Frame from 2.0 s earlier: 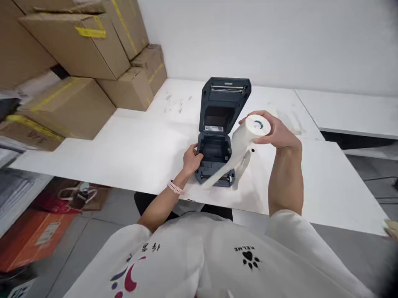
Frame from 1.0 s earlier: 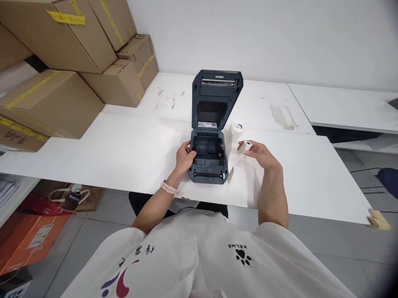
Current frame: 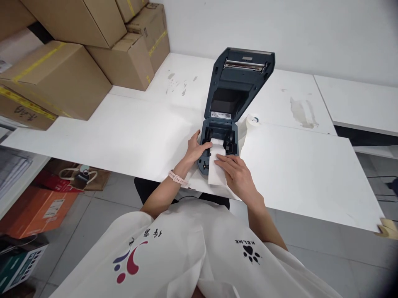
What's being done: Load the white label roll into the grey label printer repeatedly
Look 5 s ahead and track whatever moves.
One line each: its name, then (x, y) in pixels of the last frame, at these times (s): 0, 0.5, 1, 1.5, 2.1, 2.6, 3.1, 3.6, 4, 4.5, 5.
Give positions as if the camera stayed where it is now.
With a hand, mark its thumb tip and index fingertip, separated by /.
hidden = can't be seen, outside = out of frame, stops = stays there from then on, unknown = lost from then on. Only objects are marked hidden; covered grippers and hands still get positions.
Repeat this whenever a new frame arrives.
small white label roll: (217, 143) (217, 143) (217, 143) (217, 143) (217, 143) (217, 143) (217, 143) (217, 143) (217, 143) (272, 149) (258, 150)
grey label printer with hinged lid: (221, 129) (221, 129) (221, 130) (221, 145) (222, 145) (222, 145) (224, 145) (222, 130) stops
left hand: (211, 143)/(203, 130) (214, 145)/(204, 133) (214, 170)/(199, 149) (211, 155)/(199, 142) (205, 173)/(203, 182) (217, 179)/(216, 191) (199, 167)/(200, 184) (209, 144)/(203, 134) (205, 145)/(205, 128) stops
right hand: (224, 167)/(212, 160) (227, 169)/(216, 169) (294, 61)/(268, 52) (235, 160)/(228, 149) (236, 159)/(227, 153) (228, 163)/(221, 156) (236, 171)/(246, 148) unknown

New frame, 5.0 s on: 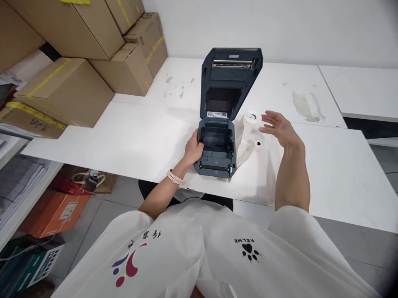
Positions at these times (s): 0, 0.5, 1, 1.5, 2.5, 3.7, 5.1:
large white label roll: (250, 123) (269, 105) (217, 137) (215, 139) (215, 139) hidden hidden
grey label printer with hinged lid: (218, 127) (218, 127) (218, 127) (218, 127) (217, 129) (217, 145) (220, 140)
left hand: (202, 145)/(201, 128) (202, 145)/(202, 128) (201, 146)/(202, 129) (201, 145)/(203, 128) (209, 158)/(197, 141) (198, 160)/(196, 155) (187, 143)/(196, 132)
right hand: (257, 131)/(262, 115) (268, 101)/(251, 99) (209, 147)/(207, 134) (212, 169)/(208, 158) unknown

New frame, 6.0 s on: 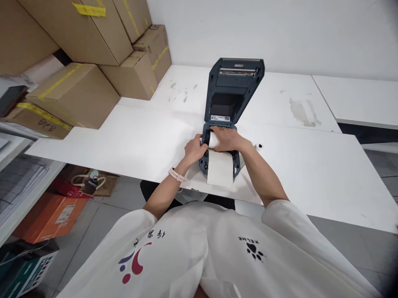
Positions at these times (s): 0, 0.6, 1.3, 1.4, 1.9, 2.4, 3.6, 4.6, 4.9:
large white label roll: (219, 140) (251, 122) stops
small white label roll: (258, 147) (258, 147) (264, 138) (234, 133) (215, 143) stops
grey label printer with hinged lid: (222, 129) (222, 129) (222, 129) (222, 129) (222, 129) (222, 129) (222, 129) (221, 146) (221, 146)
left hand: (203, 146)/(204, 138) (203, 146)/(204, 138) (204, 146)/(204, 138) (204, 145)/(203, 137) (207, 145)/(204, 136) (209, 145)/(206, 135) (216, 158)/(204, 141) (214, 152)/(209, 142) (199, 160)/(197, 154)
right hand: (215, 149)/(210, 130) (246, 126)/(254, 110) (251, 144)/(244, 135) (233, 141)/(226, 132) (219, 152)/(213, 148) (225, 167)/(214, 163) (233, 163)/(231, 159) (234, 159)/(225, 149) (234, 158)/(224, 153)

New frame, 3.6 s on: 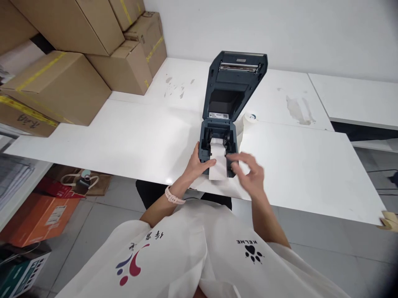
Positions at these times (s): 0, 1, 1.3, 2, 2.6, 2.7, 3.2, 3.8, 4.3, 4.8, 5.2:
large white label roll: (249, 121) (249, 121) (249, 121) (249, 121) (249, 121) (249, 121) (249, 121) (249, 121) (249, 121) (239, 123) (218, 137)
small white label roll: (217, 142) (217, 142) (217, 142) (217, 142) (217, 142) (217, 142) (216, 139) (266, 142) (256, 143) stops
grey label printer with hinged lid: (220, 128) (221, 144) (220, 143) (220, 143) (223, 129) (223, 127) (220, 128) stops
left hand: (215, 157)/(202, 138) (213, 150)/(208, 140) (198, 158)/(196, 152) (200, 166)/(201, 182) (206, 139)/(201, 130) (210, 139)/(204, 128) (202, 143)/(204, 126) stops
right hand: (233, 161)/(231, 157) (234, 157)/(225, 147) (234, 157)/(224, 152) (224, 159)/(219, 156) (263, 91)/(277, 61) (260, 76)/(278, 47) (217, 141)/(210, 138) (261, 147)/(261, 138) (254, 128)/(256, 110) (232, 136)/(229, 120) (212, 146)/(208, 134)

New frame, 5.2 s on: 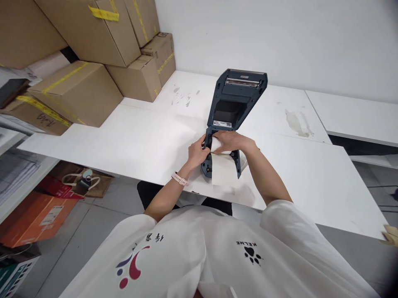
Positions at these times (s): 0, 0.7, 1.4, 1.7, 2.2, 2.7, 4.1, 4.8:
grey label printer with hinged lid: (223, 135) (223, 135) (224, 135) (226, 143) (224, 149) (224, 149) (224, 151) (225, 134)
left hand: (206, 148)/(207, 133) (206, 148)/(208, 132) (216, 161)/(204, 145) (204, 154)/(197, 145) (213, 157)/(205, 145) (201, 166)/(200, 167) (198, 161)/(204, 150) (208, 149)/(206, 139)
right hand: (215, 151)/(212, 140) (215, 176)/(211, 166) (282, 70)/(260, 64) (285, 118)/(242, 114) (236, 161)/(227, 150) (235, 161)/(227, 152) (247, 170)/(246, 153) (257, 88)/(277, 61)

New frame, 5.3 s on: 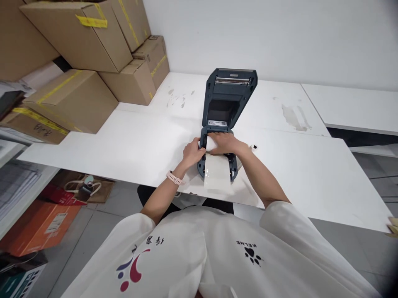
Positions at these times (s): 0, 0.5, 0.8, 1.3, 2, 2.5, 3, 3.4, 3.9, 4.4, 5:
large white label roll: (216, 143) (261, 118) (246, 125) (244, 127) stops
small white label roll: (254, 148) (254, 148) (254, 148) (250, 149) (213, 147) (215, 147) (215, 147) (215, 147) (215, 147) hidden hidden
grey label printer with hinged lid: (219, 134) (219, 134) (219, 134) (219, 134) (219, 134) (219, 134) (219, 134) (219, 134) (219, 134) (219, 149) (219, 150)
left hand: (202, 149)/(202, 141) (202, 149)/(202, 140) (202, 149)/(202, 140) (202, 149)/(201, 139) (203, 149)/(202, 140) (207, 148)/(203, 138) (209, 148)/(203, 138) (210, 149)/(204, 140) (214, 172)/(200, 151) (197, 154)/(194, 149) (204, 173)/(201, 172)
right hand: (211, 152)/(208, 137) (256, 127)/(258, 105) (244, 130)/(246, 115) (253, 154)/(249, 146) (215, 152)/(210, 146) (219, 171)/(212, 165) (221, 172)/(213, 169) (220, 175)/(212, 170) (252, 86)/(251, 69) (237, 155)/(223, 149) (231, 161)/(222, 155)

